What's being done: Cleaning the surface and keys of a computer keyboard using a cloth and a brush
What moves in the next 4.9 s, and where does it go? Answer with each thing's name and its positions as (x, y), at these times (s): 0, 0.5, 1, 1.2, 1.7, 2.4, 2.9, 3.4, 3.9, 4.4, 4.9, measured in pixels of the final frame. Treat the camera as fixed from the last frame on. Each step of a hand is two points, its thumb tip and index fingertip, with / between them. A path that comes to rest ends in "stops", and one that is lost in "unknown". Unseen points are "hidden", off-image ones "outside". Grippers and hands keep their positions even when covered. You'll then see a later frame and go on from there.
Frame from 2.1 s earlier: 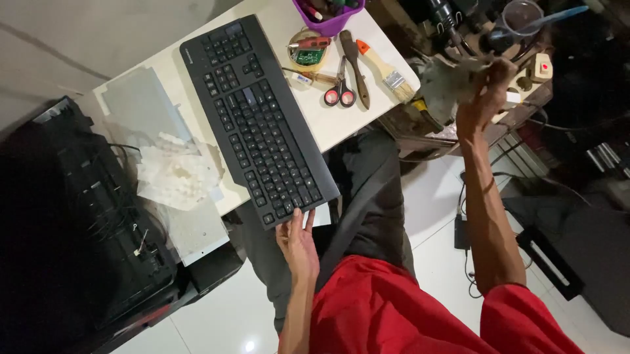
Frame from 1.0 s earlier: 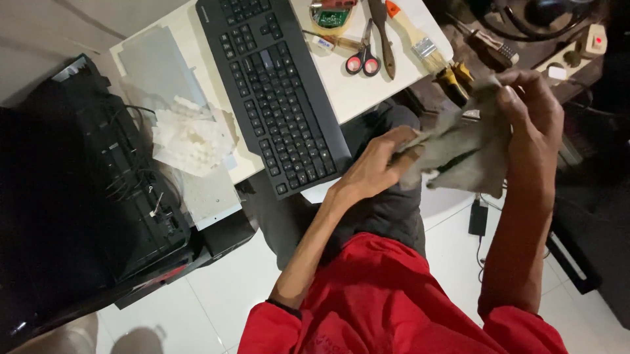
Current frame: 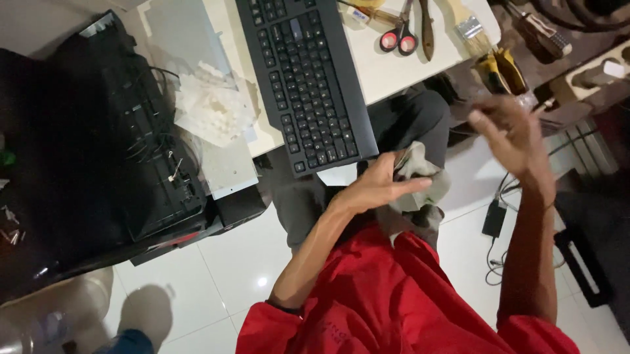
black Lenovo keyboard: (305, 67) (305, 67) (305, 67) (305, 67) (305, 67) (305, 67) (303, 53) (306, 54) (306, 53) (306, 58) (313, 55)
grey cleaning cloth: (418, 179) (358, 225) (337, 224) (341, 216) (316, 175) (276, 37) (196, 12) (240, 106) (247, 69) (260, 124) (267, 151)
left hand: (425, 186)/(425, 179) (362, 228)/(368, 209) (298, 226)/(285, 234) (302, 240)/(301, 197) (295, 191)/(291, 195) (267, 177)/(295, 191) (279, 150)/(288, 142) (288, 150)/(297, 149) (288, 149)/(295, 148) (289, 144)/(297, 155) (305, 165)/(306, 168)
right hand: (473, 119)/(472, 101) (397, 246)/(391, 235) (377, 202)/(370, 204) (344, 182)/(339, 191) (349, 172)/(348, 144) (278, 44)/(279, 19) (205, 33)/(191, 14) (247, 107)/(244, 93) (258, 74)/(252, 62) (257, 125)/(273, 119) (275, 162)/(263, 145)

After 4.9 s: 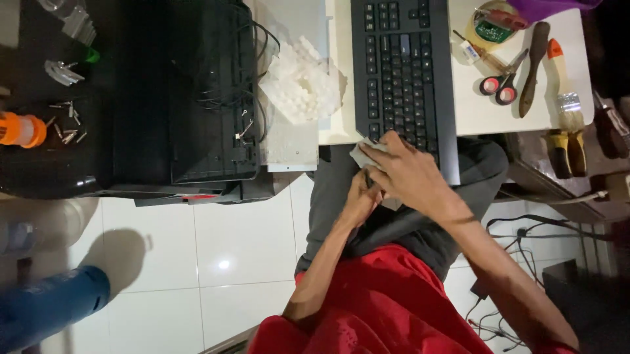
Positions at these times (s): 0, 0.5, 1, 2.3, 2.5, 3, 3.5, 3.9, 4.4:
black Lenovo keyboard: (404, 75) (393, 73) (391, 75) (389, 91) (390, 89) (387, 90) (390, 91) (400, 92) (393, 89)
grey cleaning cloth: (366, 154) (366, 147) (358, 135) (428, 185) (449, 173) (433, 158) (388, 167) (367, 207) (404, 78)
left hand: (383, 179)/(383, 183) (352, 161)/(375, 162) (355, 157)/(371, 163) (359, 148)/(364, 169) (352, 152)/(355, 176) (347, 150)/(352, 176) (341, 147)/(349, 149) (344, 152)/(340, 156) (350, 168)/(357, 160)
right hand: (371, 168)/(364, 148) (368, 164)/(367, 140) (360, 159)/(357, 132) (431, 201)/(430, 180) (447, 184)/(454, 172) (435, 170)/(436, 154) (392, 179)/(390, 165) (375, 217)/(362, 207) (405, 93)/(407, 69)

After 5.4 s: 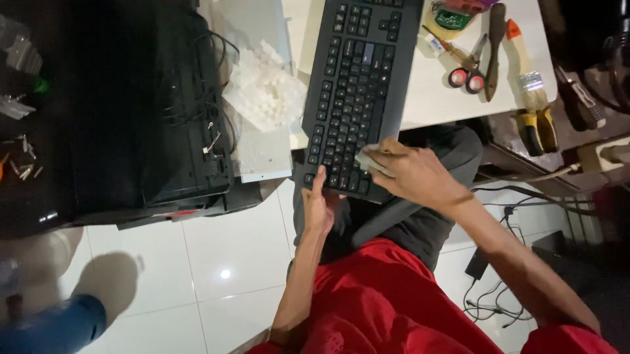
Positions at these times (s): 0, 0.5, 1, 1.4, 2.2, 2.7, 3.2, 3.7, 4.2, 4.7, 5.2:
grey cleaning cloth: (366, 159) (355, 82) (363, 107) (343, 90) (355, 103) (356, 86) (334, 46) (326, 116) (330, 149) (383, 71) (420, 189)
left hand: (320, 160)/(316, 172) (321, 170)/(323, 166) (328, 176)/(333, 166) (330, 173)/(328, 164) (326, 168)/(314, 183) (324, 169)/(326, 177) (328, 175)/(336, 172) (333, 171)/(333, 169) (334, 173)/(329, 167) (330, 168)/(314, 191) (336, 173)/(326, 176)
right hand: (372, 173)/(367, 156) (360, 97)/(356, 78) (372, 116)/(368, 119) (347, 105)/(344, 84) (355, 115)/(362, 100) (359, 96)/(361, 78) (337, 58)/(336, 37) (335, 122)/(338, 126) (334, 167)/(327, 152) (384, 87)/(384, 65) (429, 174)/(418, 174)

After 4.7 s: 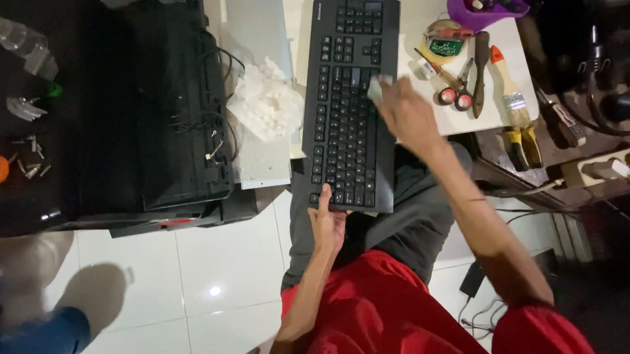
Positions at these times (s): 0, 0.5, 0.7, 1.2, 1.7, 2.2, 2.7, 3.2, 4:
black Lenovo keyboard: (350, 98) (358, 102) (357, 103) (366, 120) (342, 142) (361, 165) (354, 156) (358, 166) (362, 170)
grey cleaning cloth: (378, 88) (412, 201) (406, 190) (412, 217) (437, 188) (408, 88) (401, 131) (444, 15) (370, 147)
left hand: (326, 179)/(309, 201) (332, 184)/(322, 187) (333, 195)/(331, 183) (328, 182)/(312, 176) (328, 192)/(318, 177) (338, 203)/(328, 188) (325, 195)/(324, 176) (323, 201)/(322, 175) (341, 203)/(320, 181)
right hand: (378, 103)/(379, 83) (421, 187)/(411, 187) (387, 185)/(385, 178) (398, 213)/(404, 201) (436, 189)/(440, 175) (406, 94)/(406, 80) (406, 143)/(399, 123) (442, 24)/(447, 4) (376, 149)/(364, 140)

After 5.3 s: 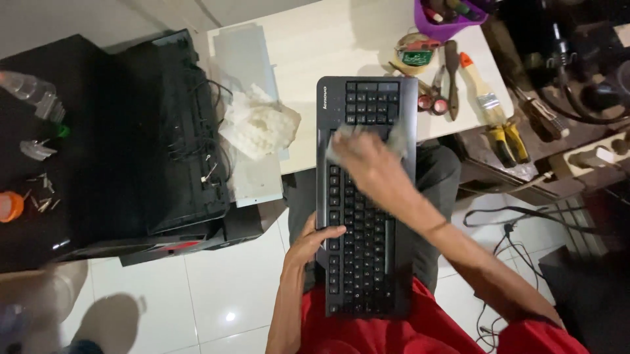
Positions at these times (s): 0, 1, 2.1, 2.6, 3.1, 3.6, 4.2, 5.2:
black Lenovo keyboard: (365, 197) (380, 202) (319, 173) (330, 151) (332, 152) (347, 152) (337, 147) (341, 139)
grey cleaning cloth: (341, 146) (346, 106) (530, 132) (532, 139) (534, 146) (535, 153) stops
paintbrush with orange-tipped handle: (482, 90) (482, 90) (482, 90) (489, 96) (531, 87) (401, 167) (418, 146) (414, 138)
left hand: (343, 234)/(333, 211) (348, 244)/(347, 224) (292, 217)/(294, 211) (318, 201)/(317, 191) (321, 209)/(318, 193) (354, 204)/(346, 185) (347, 205)/(341, 189) (342, 189)/(339, 176)
right hand: (343, 155)/(334, 141) (344, 119)/(334, 101) (524, 133)/(527, 115) (487, 100)/(494, 91) (512, 91)/(536, 79) (376, 157)/(380, 151) (398, 138)/(396, 141) (397, 130)/(398, 128)

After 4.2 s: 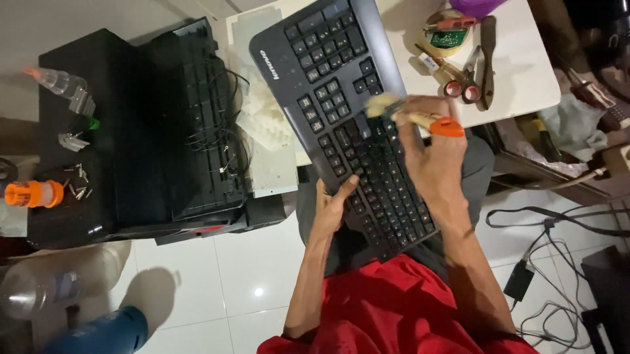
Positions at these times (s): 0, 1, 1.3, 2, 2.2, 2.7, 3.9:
black Lenovo keyboard: (349, 128) (354, 120) (351, 118) (364, 111) (360, 110) (363, 98) (348, 87)
paintbrush with orange-tipped handle: (415, 115) (414, 104) (423, 101) (426, 82) (420, 94) (421, 88) (410, 86)
left hand: (357, 185)/(352, 170) (353, 170)/(351, 157) (350, 161)/(346, 153) (356, 149)/(351, 138) (351, 141)/(346, 126) (354, 135)/(348, 120) (342, 123)/(331, 111)
right hand: (404, 113)/(400, 115) (402, 104)/(402, 102) (402, 103)/(399, 93) (408, 89)/(412, 84) (405, 105)/(409, 104) (397, 103)/(407, 97) (388, 85)/(397, 79)

